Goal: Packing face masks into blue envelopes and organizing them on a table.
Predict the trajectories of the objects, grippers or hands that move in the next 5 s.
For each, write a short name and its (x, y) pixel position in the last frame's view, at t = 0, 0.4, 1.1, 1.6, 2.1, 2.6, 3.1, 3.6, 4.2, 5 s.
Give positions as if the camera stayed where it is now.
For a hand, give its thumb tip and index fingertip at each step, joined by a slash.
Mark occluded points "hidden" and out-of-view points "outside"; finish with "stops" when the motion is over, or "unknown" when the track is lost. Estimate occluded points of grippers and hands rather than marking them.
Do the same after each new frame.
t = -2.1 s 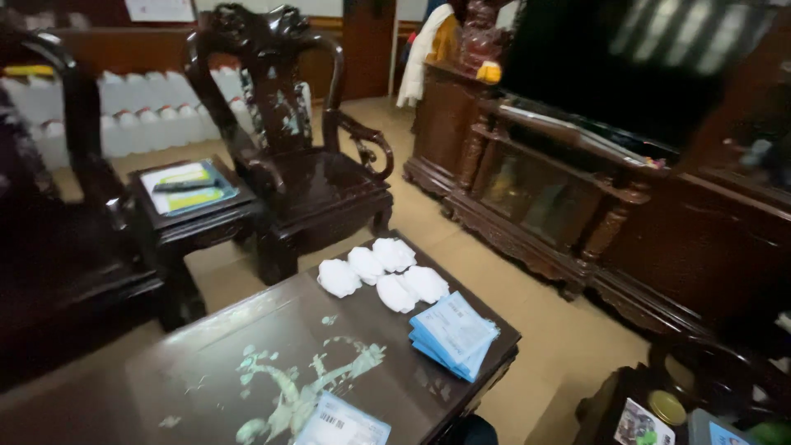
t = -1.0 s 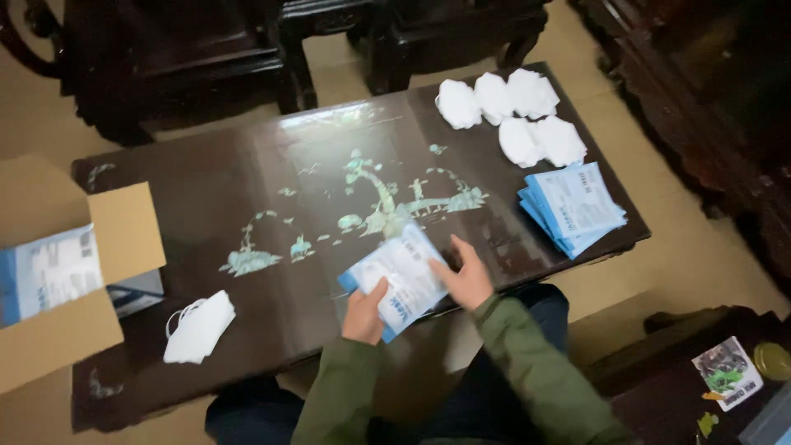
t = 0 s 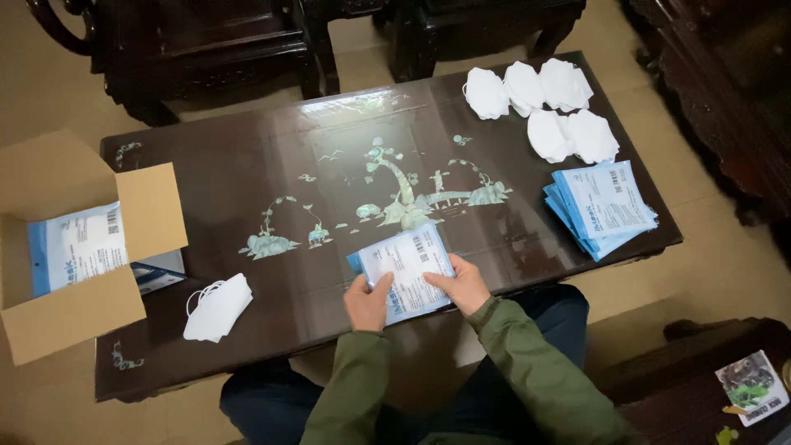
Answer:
blue and white mask envelope: (403, 272) (402, 269) (451, 247) (505, 232) stops
white folded face mask: (220, 308) (220, 308) (220, 308) (220, 308) (220, 308) (230, 301) (255, 304) (376, 251) (378, 275) (366, 277)
left hand: (393, 282)/(382, 283) (389, 274)/(376, 275) (354, 283)/(345, 262) (337, 282)/(325, 268) (277, 286)/(271, 278) (237, 313)/(199, 309) (253, 313)/(247, 315) (369, 264)/(362, 259) (368, 275)/(370, 269) (372, 268)/(371, 270)
right hand: (420, 276)/(428, 261) (420, 271)/(434, 251) (447, 259)/(442, 235) (439, 270)/(437, 244) (398, 279)/(402, 253) (397, 278)/(402, 254) (395, 275)/(404, 246) (384, 267)/(385, 268) (390, 275)/(386, 268) (426, 245)/(437, 235)

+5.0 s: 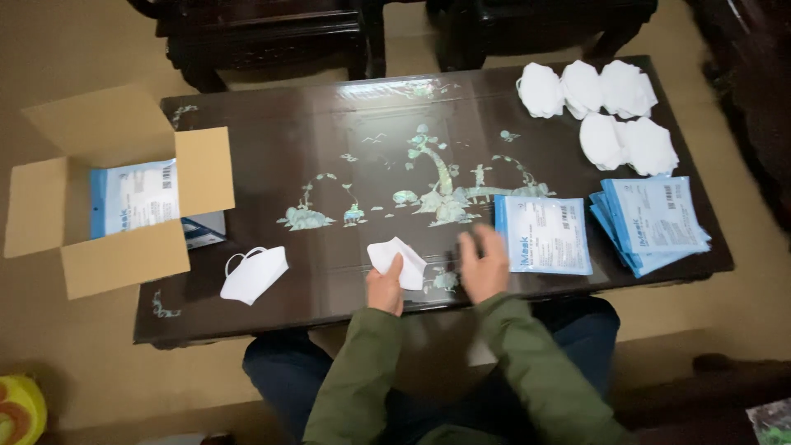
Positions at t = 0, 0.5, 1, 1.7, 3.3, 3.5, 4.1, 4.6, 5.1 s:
blue and white mask envelope: (543, 234) (533, 237) (484, 240) (454, 255) (502, 234) (538, 229) stops
white folded face mask: (397, 261) (411, 263) (442, 268) hidden hidden hidden hidden hidden hidden
white folded face mask: (256, 274) (256, 274) (256, 274) (256, 274) (256, 274) (256, 274) (268, 265) (270, 268) (342, 275)
left hand: (403, 252)/(401, 255) (420, 254)/(417, 257) (446, 267)/(440, 264) (450, 250)/(453, 260) (390, 262)/(376, 241) (392, 261)/(376, 244) (265, 271)/(246, 261) (269, 277)/(245, 268) (322, 272)/(313, 268)
right hand: (460, 236)/(473, 228) (503, 244)/(509, 246) (469, 255)/(473, 254) (440, 279)/(448, 278) (512, 240)/(511, 218) (535, 241)/(542, 217) (432, 261)/(436, 239) (433, 261)/(437, 240) (414, 255)/(412, 233)

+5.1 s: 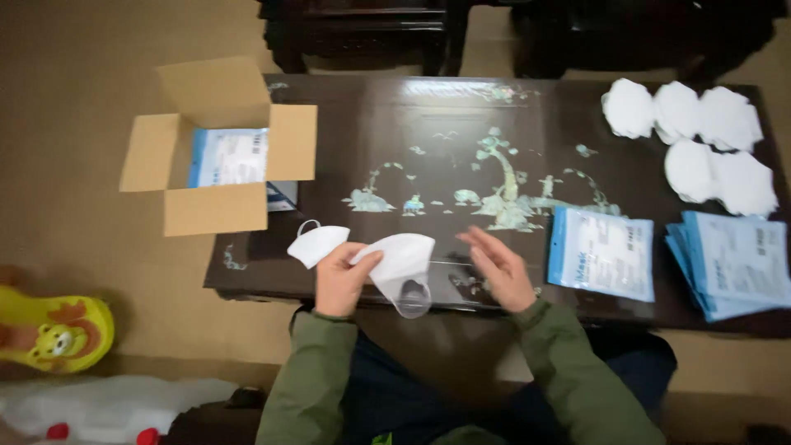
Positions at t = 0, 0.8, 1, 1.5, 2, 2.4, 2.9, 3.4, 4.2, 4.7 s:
blue and white mask envelope: (601, 253) (601, 253) (601, 253) (601, 253) (605, 251) (544, 253) (536, 257) (498, 264) (492, 266) (481, 263)
white folded face mask: (399, 260) (467, 255) (466, 264) (454, 253) (463, 257) (492, 265) (499, 259) hidden hidden hidden
left hand: (379, 254)/(372, 249) (458, 255)/(457, 249) (455, 263)/(459, 258) (458, 250)/(456, 249) (465, 249)/(461, 249) (495, 258)/(493, 259) (506, 259)/(501, 262) (498, 256)/(494, 254) (476, 265)/(467, 262) (472, 262)/(450, 241)
right hand: (472, 253)/(471, 232) (477, 258)/(477, 254) (491, 252)/(483, 245) (478, 254)/(484, 251) (562, 256)/(578, 256) (519, 271)/(523, 268) (513, 272)/(518, 273) (517, 275)/(536, 266) (503, 265)/(513, 257) (500, 257)/(532, 235)

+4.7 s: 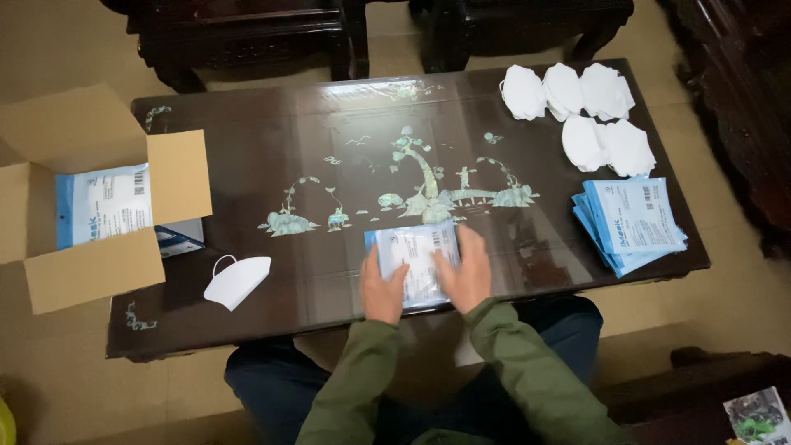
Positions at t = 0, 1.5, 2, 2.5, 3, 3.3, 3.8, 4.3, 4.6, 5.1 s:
blue and white mask envelope: (415, 265) (519, 231) (519, 231) (519, 231) (519, 231) (519, 231) (519, 231) (481, 238) (464, 242) (458, 247)
white folded face mask: (239, 282) (245, 275) (282, 272) (396, 244) (396, 267) (394, 271) (387, 268) (417, 266) (423, 269) (422, 258)
left hand: (407, 265)/(382, 248) (243, 282)/(206, 272) (275, 275)/(266, 272) (394, 255)/(388, 253) (395, 272)/(391, 260) (372, 256)/(380, 242) (398, 252)/(393, 256) (423, 257)/(419, 260) (429, 264)/(426, 265) (428, 247)/(432, 255)
right hand: (433, 255)/(459, 228) (417, 272)/(417, 251) (417, 261)/(421, 236) (404, 253)/(405, 255) (418, 258)/(410, 252) (405, 262)/(408, 254) (468, 231)/(486, 219) (460, 257)/(464, 255) (452, 261)/(457, 260) (439, 268)/(446, 267)

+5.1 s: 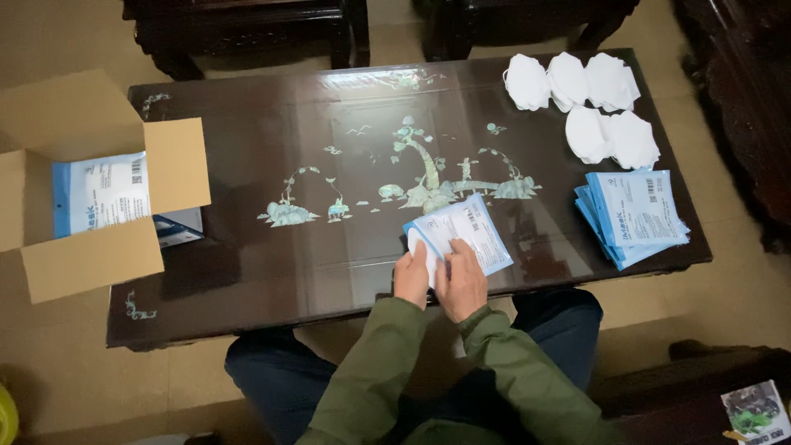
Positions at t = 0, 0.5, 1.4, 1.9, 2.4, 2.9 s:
blue and white mask envelope: (459, 240) (433, 251) (418, 244) (422, 249) (418, 242) (418, 242)
left hand: (429, 239)/(432, 247) (431, 243)/(428, 245) (412, 251)/(382, 224) (409, 253)/(372, 222) (379, 250)/(370, 227) (298, 259)/(281, 248)
right hand: (440, 260)/(446, 260) (465, 248)/(487, 232) (435, 245)/(455, 224) (426, 245)/(452, 225) (472, 229)/(481, 210) (518, 234)/(537, 219)

